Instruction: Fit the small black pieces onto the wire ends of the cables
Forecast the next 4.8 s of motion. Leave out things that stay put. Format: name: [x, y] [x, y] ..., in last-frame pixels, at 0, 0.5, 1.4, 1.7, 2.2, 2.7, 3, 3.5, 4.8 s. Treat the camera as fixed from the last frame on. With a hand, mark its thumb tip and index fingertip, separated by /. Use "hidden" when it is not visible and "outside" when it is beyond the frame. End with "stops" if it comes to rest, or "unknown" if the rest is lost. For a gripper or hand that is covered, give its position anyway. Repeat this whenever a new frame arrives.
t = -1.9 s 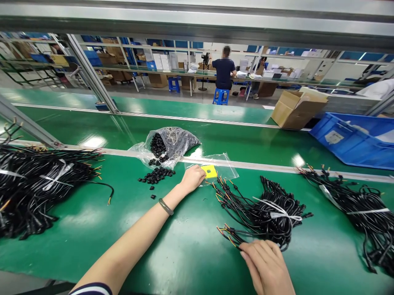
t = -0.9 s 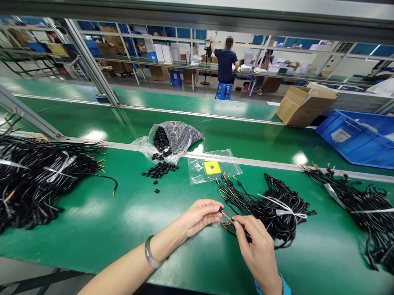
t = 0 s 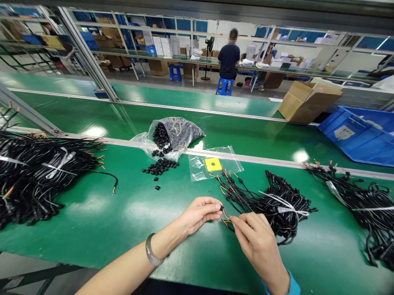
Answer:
small black piece: [222, 208] [225, 215] [220, 213] [221, 208] [226, 214] [228, 217] [229, 215] [229, 214] hidden
tied bundle of black cables: [272, 209] [272, 209] [264, 204] [266, 204] [273, 207] [275, 207] stops
left hand: [223, 207]/[222, 205] [227, 218]/[225, 212] unknown
right hand: [236, 224]/[230, 220] [233, 220]/[231, 219] [218, 213]/[222, 215] [221, 212]/[223, 211] [233, 213]/[228, 217] [234, 217]/[229, 220] [234, 216]/[228, 217] [235, 216]/[231, 220] [239, 210]/[235, 202]

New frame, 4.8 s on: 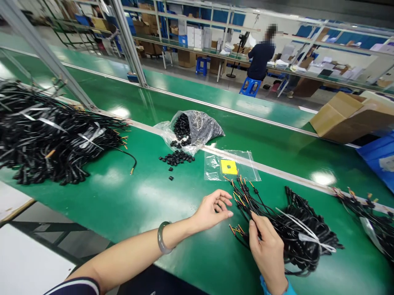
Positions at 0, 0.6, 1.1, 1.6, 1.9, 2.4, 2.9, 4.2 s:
small black piece: [171, 178] hidden hidden [213, 177] [222, 169] [230, 186] [242, 211] [247, 229]
left hand: [234, 215]/[231, 199] [168, 180]/[173, 179] [202, 179]/[206, 178] [211, 178]/[215, 176] [218, 171]/[222, 169] [223, 171]/[225, 172] [241, 210]/[241, 210] [247, 233]/[246, 227]
right hand: [252, 222]/[248, 212] [260, 215]/[255, 210] [258, 242]/[251, 234] [254, 240]/[252, 248] [256, 237]/[253, 237] [253, 239]/[249, 235] [256, 236]/[252, 231] [253, 239]/[249, 235]

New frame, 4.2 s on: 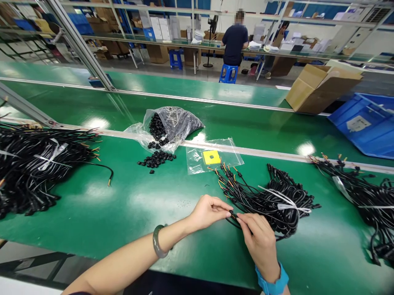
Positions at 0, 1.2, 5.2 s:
left hand: [234, 216]/[233, 211] [234, 220]/[237, 216] [195, 160]/[199, 157]

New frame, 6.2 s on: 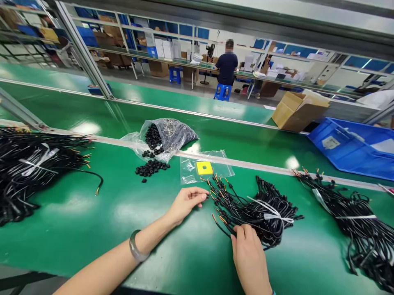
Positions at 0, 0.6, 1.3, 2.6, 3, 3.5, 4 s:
small black piece: [207, 195] [213, 216] [214, 219] [224, 235] stops
left hand: [208, 195]/[209, 194] [214, 215]/[216, 214] [217, 221]/[216, 219] [225, 237]/[226, 235] [226, 237]/[228, 235] [226, 236]/[227, 234] [225, 237]/[228, 237]
right hand: [233, 233]/[233, 234] [230, 234]/[228, 234] [228, 233]/[226, 233] [230, 238]/[225, 239] [230, 238]/[225, 236] [232, 238]/[227, 237] [230, 239]/[226, 243]

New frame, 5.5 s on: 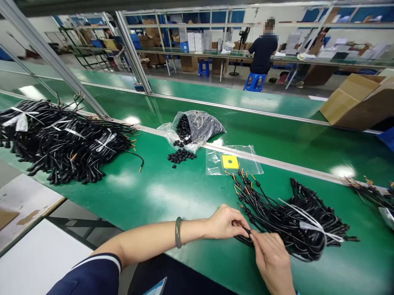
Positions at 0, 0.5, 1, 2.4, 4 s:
small black piece: [174, 166] [174, 166] hidden [232, 199] [237, 224]
tied bundle of black cables: [299, 221] [297, 223] [297, 220] [299, 220] [276, 207]
left hand: [251, 238]/[250, 232] [208, 181]/[209, 178] [190, 168]/[190, 167] [233, 198]/[233, 199] [240, 228]/[244, 227]
right hand: [255, 238]/[248, 233] [253, 230]/[254, 223] [248, 235]/[247, 231] [248, 223]/[245, 217] unknown

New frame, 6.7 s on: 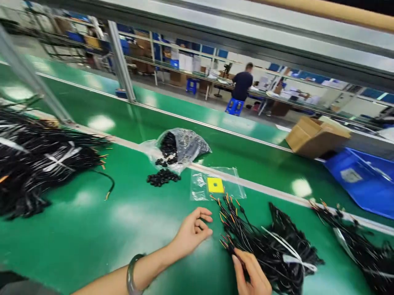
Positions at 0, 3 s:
left hand: [215, 234]/[212, 217] [211, 187]/[214, 188]

